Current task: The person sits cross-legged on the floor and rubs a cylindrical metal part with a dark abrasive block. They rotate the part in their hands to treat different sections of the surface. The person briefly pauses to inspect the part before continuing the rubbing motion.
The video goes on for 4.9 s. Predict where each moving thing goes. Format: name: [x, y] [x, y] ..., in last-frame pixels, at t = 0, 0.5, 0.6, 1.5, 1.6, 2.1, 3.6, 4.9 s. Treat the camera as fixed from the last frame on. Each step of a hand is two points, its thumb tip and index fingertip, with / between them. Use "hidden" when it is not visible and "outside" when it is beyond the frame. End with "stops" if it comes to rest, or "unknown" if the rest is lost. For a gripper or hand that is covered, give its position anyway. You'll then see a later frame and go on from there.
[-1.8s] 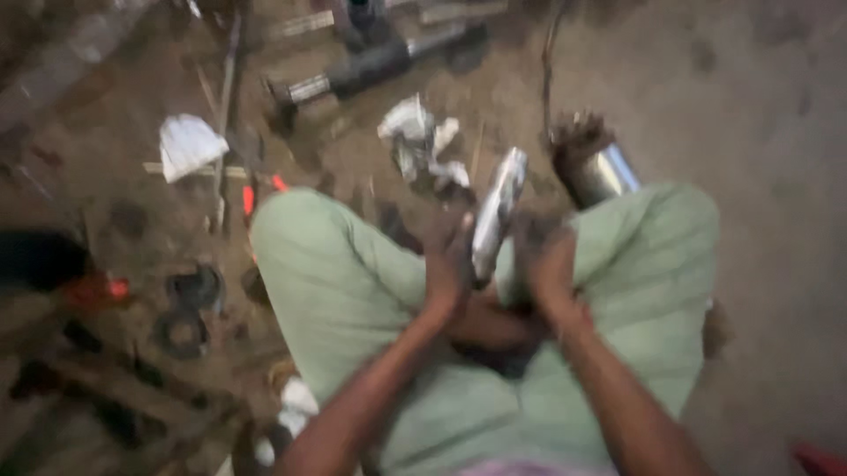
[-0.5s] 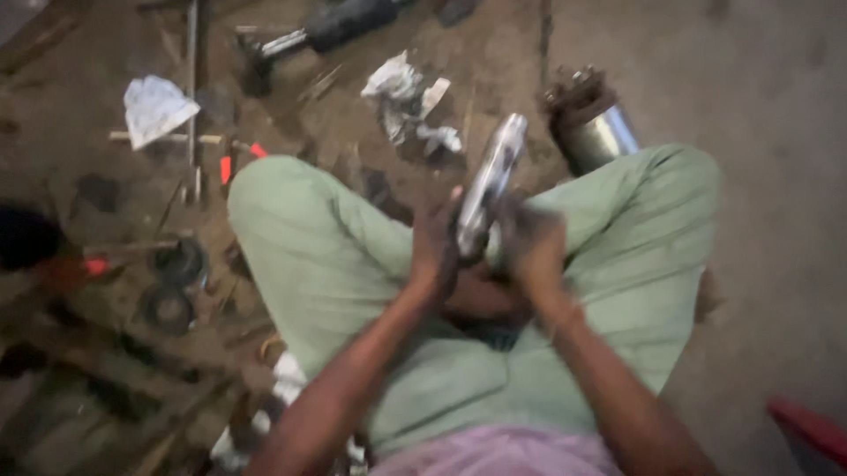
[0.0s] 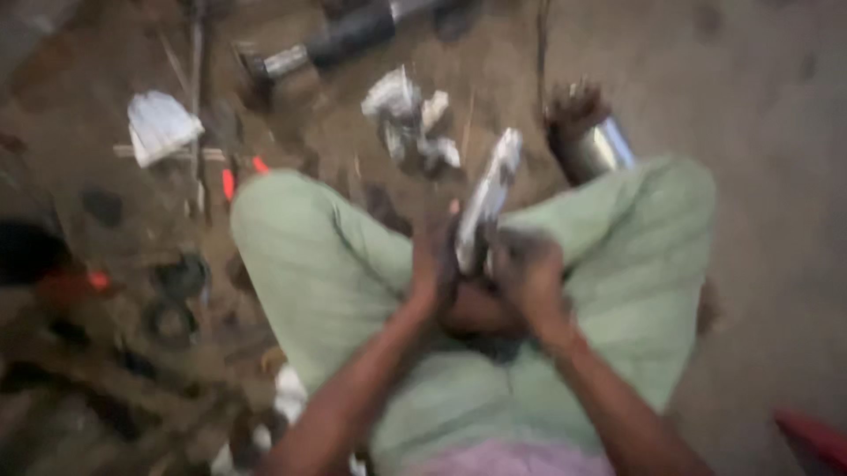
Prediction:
shiny threaded metal pipe: [487, 200] [489, 199] [489, 194] [476, 191] [474, 185] [464, 151] [484, 176] [482, 172]
dark abrasive block: [494, 242] [479, 238] [507, 200] [478, 245] [515, 205] hidden [516, 183] [510, 188]
left hand: [452, 202]/[464, 207] [451, 211]/[461, 213] [452, 209]/[464, 215] [442, 199]/[463, 213] [434, 193]/[454, 206] [444, 147]/[458, 151] [483, 158]/[497, 167] [479, 150]/[488, 168]
right hand: [501, 229]/[497, 226] [498, 238]/[492, 226] [501, 234]/[494, 228] [492, 226]/[492, 229] [520, 208]/[517, 207] [525, 146]/[527, 144] [513, 167]/[502, 165] [513, 186]/[506, 172]

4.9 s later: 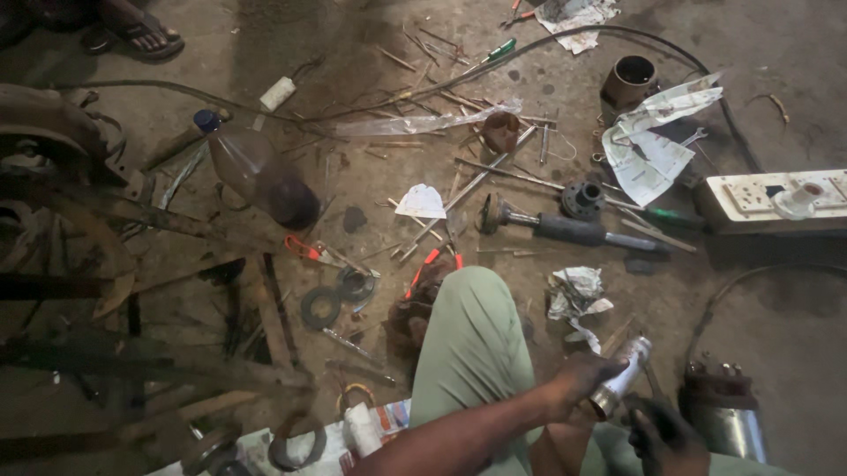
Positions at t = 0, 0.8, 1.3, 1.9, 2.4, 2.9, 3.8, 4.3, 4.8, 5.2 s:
shiny threaded metal pipe: [621, 376] [616, 376] [618, 376] [620, 372] [622, 377] [627, 386] [635, 385] [601, 379] [621, 387] [630, 410]
dark abrasive block: [630, 410] [629, 413] [628, 408] [640, 417] [636, 423] [623, 426] [626, 428] [628, 429] [627, 434] [613, 447]
left hand: [629, 357]/[627, 376] [624, 361]/[622, 382] [623, 360]/[627, 381] [619, 361]/[622, 376] [615, 363]/[623, 383] [617, 367]/[623, 388] [625, 381]/[636, 385] [618, 358]/[618, 373] [616, 355]/[637, 390] [629, 376]/[635, 406]
right hand: [635, 409]/[633, 394] [635, 412]/[632, 402] [635, 411]/[630, 398] [641, 426]/[638, 411] [639, 428]/[638, 418] [624, 431]/[622, 435] [627, 428]/[632, 440] [638, 428]/[646, 449] [631, 442]/[640, 439] [616, 444]/[628, 453]

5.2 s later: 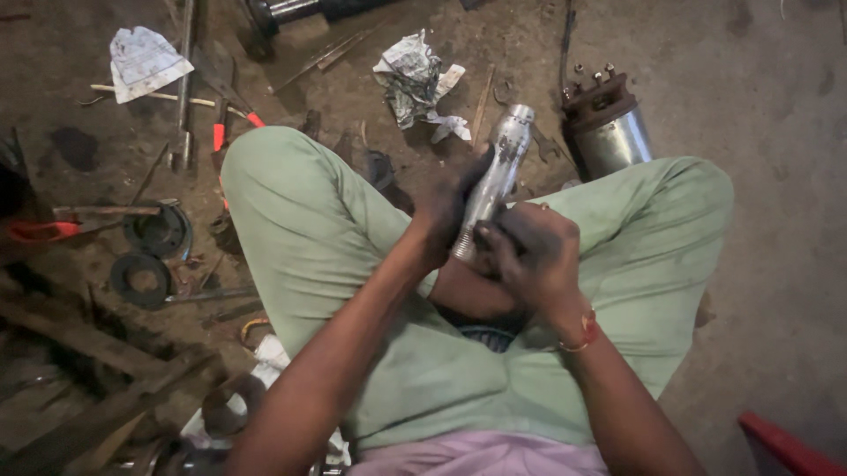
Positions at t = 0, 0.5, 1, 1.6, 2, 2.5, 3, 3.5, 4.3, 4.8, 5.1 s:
shiny threaded metal pipe: [495, 182] [493, 199] [483, 204] [484, 200] [477, 195] [476, 203] stops
dark abrasive block: [487, 234] [519, 197] [501, 212] [502, 195] [474, 247] [482, 244] [492, 238] [499, 215] [495, 226] [502, 194] [502, 210]
left hand: [481, 149]/[499, 174] [483, 165]/[511, 187] [470, 173]/[491, 191] [465, 174]/[487, 186] [462, 171]/[486, 192] [468, 172]/[492, 190] [463, 183]/[492, 193] [448, 179]/[480, 194] [471, 181]/[491, 204] [463, 177]/[478, 187] [460, 184]/[479, 183]
right hand: [489, 230]/[502, 232] [501, 205]/[512, 218] [492, 222]/[496, 224] [498, 221]/[497, 209] [482, 228]/[490, 223] [495, 227]/[494, 219] [498, 227]/[497, 218] [492, 223]/[498, 228] [491, 221]/[495, 221] [484, 226]/[487, 217] [488, 219]/[493, 221]

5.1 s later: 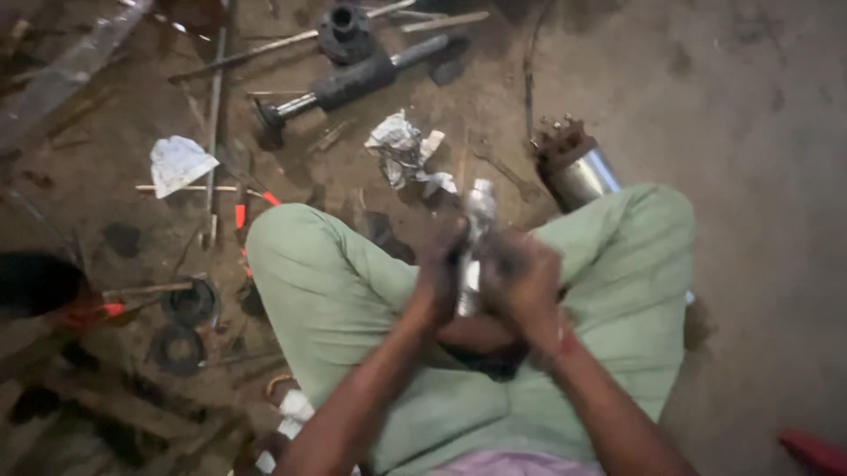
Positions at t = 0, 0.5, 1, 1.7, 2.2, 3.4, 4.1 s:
shiny threaded metal pipe: [474, 247] [473, 247] [473, 239] [460, 241] [467, 250] [461, 232] [461, 230]
dark abrasive block: [491, 247] [494, 239] [496, 237] [465, 285] [468, 303] [516, 254] [517, 243]
left hand: [454, 228]/[472, 225] [449, 224]/[475, 228] [445, 209]/[480, 227] [436, 204]/[477, 227] [445, 222]/[467, 226] [447, 207]/[462, 216] [457, 230]/[446, 212]
right hand: [480, 256]/[485, 258] [488, 260]/[490, 249] [501, 251]/[505, 255] [488, 280]/[495, 278] [477, 293]/[473, 288] [511, 253]/[508, 252] [508, 256]/[533, 237]

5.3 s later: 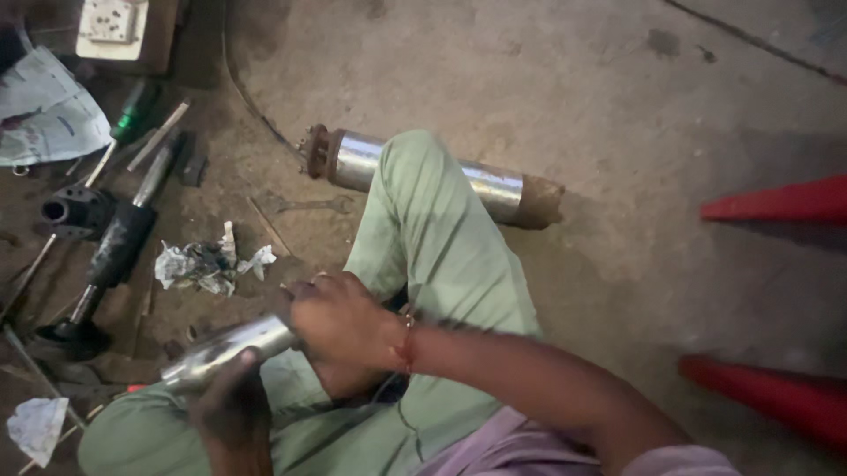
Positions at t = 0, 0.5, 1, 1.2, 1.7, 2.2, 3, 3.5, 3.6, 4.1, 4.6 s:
shiny threaded metal pipe: [236, 349] [236, 338] [236, 327] [236, 323] [231, 317] [245, 312] [262, 280] [170, 309] [170, 309] [170, 309] hidden
dark abrasive block: hidden hidden hidden hidden [242, 287] [270, 273] [294, 248] hidden hidden hidden hidden
right hand: [310, 329]/[286, 292] [307, 316]/[293, 288] [287, 295]/[277, 277] [287, 297]/[276, 283] [285, 294]/[262, 287] [318, 298]/[294, 280] [294, 270]/[278, 250] [226, 241]/[209, 171] [196, 264]/[182, 172] [226, 273]/[210, 221] [185, 366]/[129, 307]

